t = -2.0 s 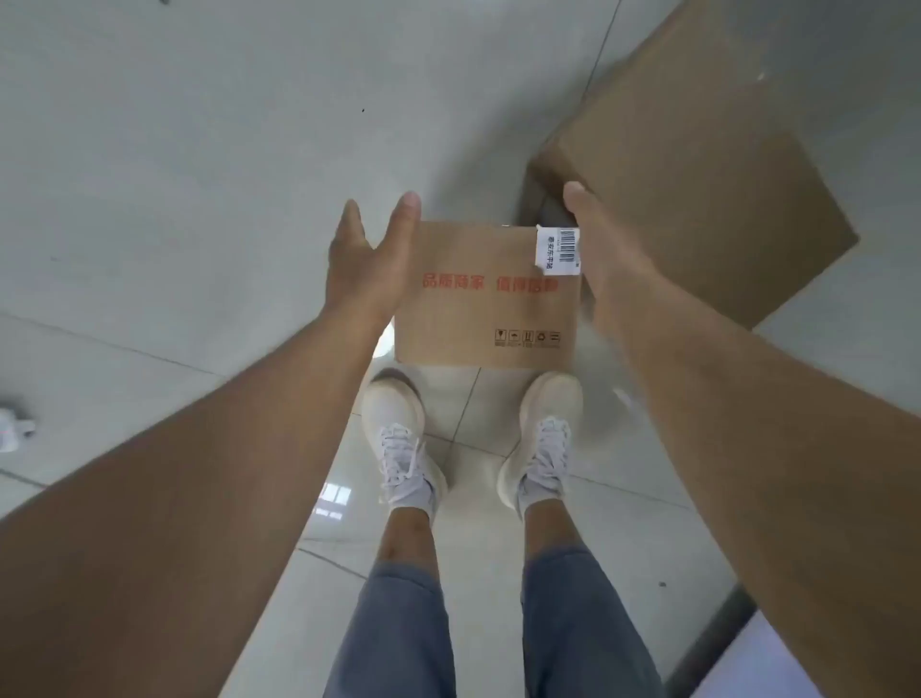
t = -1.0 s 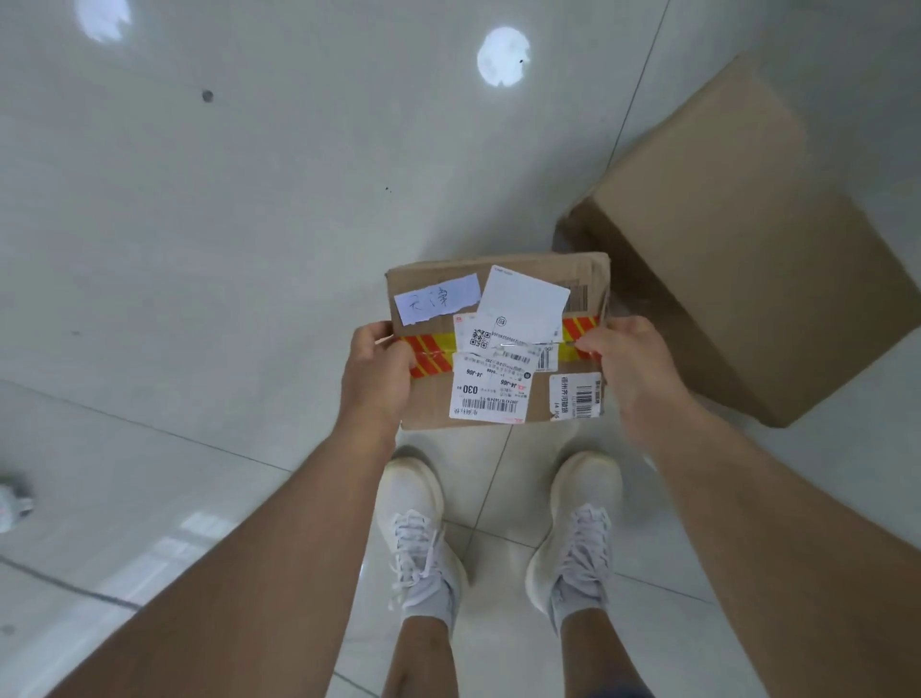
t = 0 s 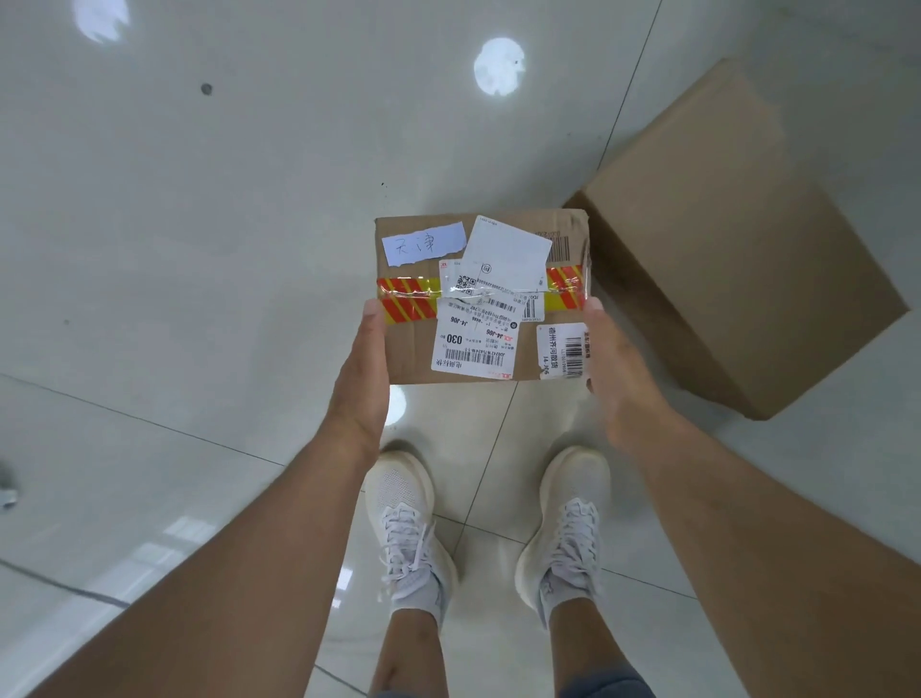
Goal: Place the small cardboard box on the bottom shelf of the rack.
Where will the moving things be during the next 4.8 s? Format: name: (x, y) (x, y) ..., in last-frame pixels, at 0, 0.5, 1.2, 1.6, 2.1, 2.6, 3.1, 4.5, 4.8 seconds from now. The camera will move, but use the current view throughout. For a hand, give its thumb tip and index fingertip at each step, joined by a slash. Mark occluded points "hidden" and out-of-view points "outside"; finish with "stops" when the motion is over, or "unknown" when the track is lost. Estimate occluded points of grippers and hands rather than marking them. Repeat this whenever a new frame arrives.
small cardboard box with striped tape: (484, 298) (531, 17) hidden hidden hidden hidden hidden hidden hidden
left hand: (375, 291)/(426, 305) (185, 52)/(333, 134) unknown
right hand: (590, 298)/(550, 323) (778, 61)/(632, 129) unknown

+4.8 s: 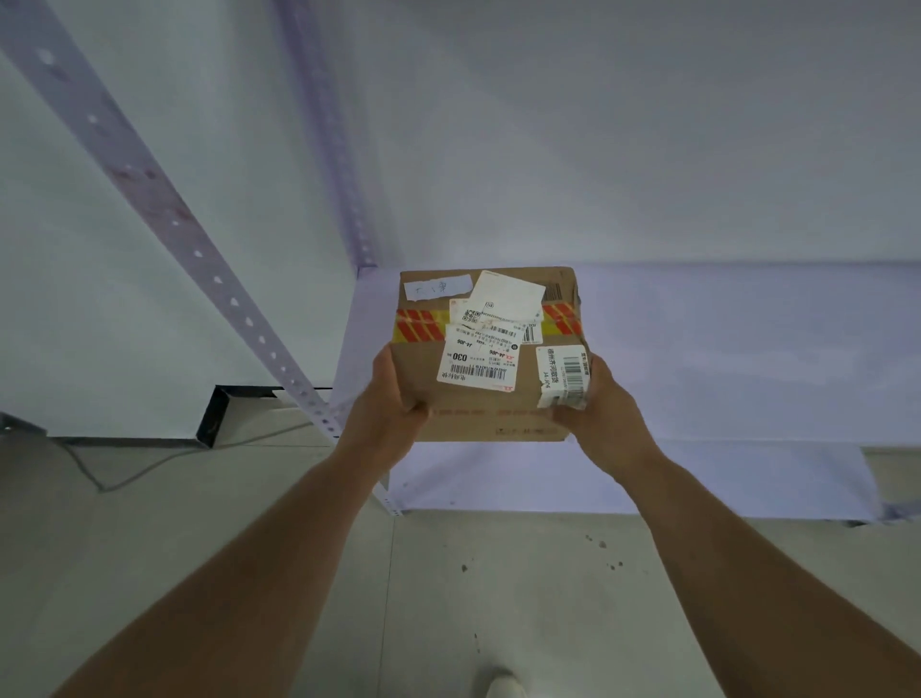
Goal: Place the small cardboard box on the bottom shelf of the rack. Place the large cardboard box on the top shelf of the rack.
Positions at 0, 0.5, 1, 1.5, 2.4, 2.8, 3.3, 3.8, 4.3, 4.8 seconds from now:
small cardboard box with striped tape: (489, 354) (494, 322) (494, 325) (482, 340) hidden hidden hidden hidden hidden hidden
left hand: (424, 401)/(401, 347) (432, 365)/(407, 314) (444, 371)/(383, 288) (352, 483)/(324, 443) outside outside outside outside outside outside
right hand: (549, 410)/(561, 354) (547, 370)/(561, 322) (547, 374)/(568, 330) (483, 449)/(505, 422) outside outside outside outside outside (82, 691)/(133, 660)

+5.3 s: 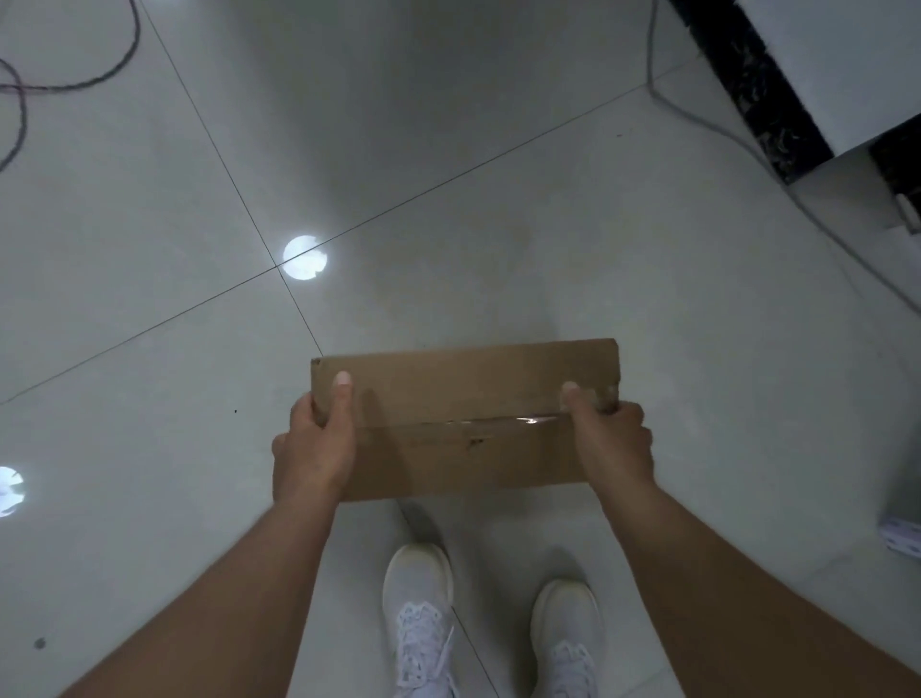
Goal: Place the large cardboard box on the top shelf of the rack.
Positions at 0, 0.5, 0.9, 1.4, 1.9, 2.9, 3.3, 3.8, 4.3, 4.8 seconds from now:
large plain cardboard box: (468, 420) (471, 413) (479, 365) (472, 374) (471, 382) hidden hidden hidden hidden hidden
left hand: (338, 374)/(310, 392) (309, 367)/(300, 392) (329, 419)/(326, 379) (336, 401)/(321, 384) (317, 413)/(363, 410) unknown
right hand: (571, 381)/(611, 407) (607, 369)/(630, 406) (626, 432)/(620, 404) (597, 393)/(598, 398) (617, 397)/(596, 413) unknown

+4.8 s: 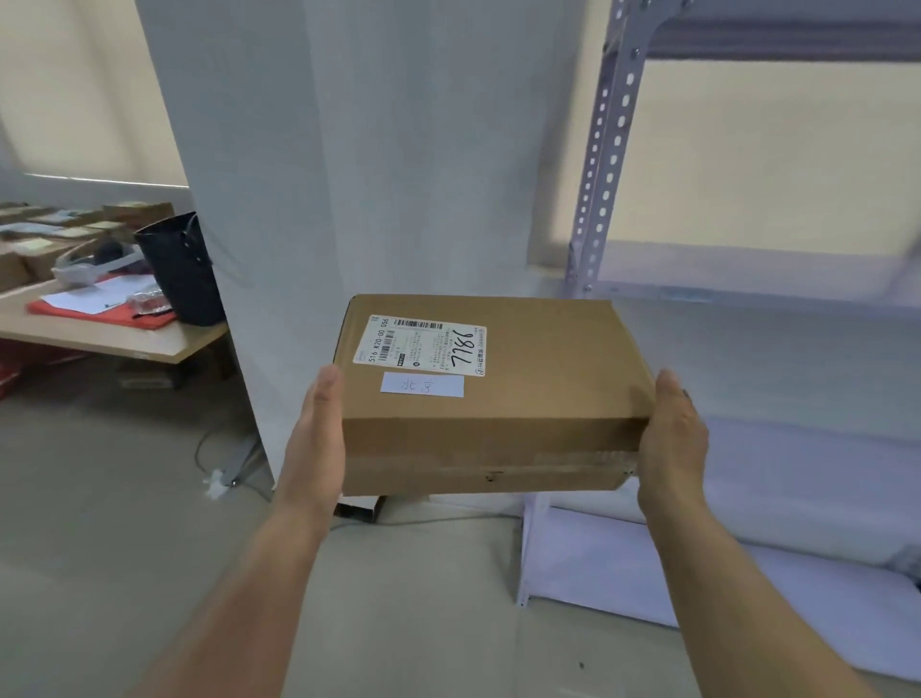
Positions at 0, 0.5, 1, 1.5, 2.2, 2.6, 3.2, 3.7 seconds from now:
large plain cardboard box: (492, 394) (666, 351) (833, 259) (856, 239) (776, 228) (758, 234) (736, 228) (734, 227)
left hand: (324, 367)/(365, 362) (520, 277)/(538, 288) (698, 163)/(698, 193) (790, 139)/(739, 179) (726, 140)/(681, 182) (691, 240)/(641, 199) (675, 246)/(633, 218) (673, 248)/(630, 217)
right hand: (670, 370)/(635, 384) (895, 323)/(834, 358) outside outside outside/(884, 223) (828, 257)/(852, 241) (800, 253)/(817, 233) (798, 251)/(814, 234)

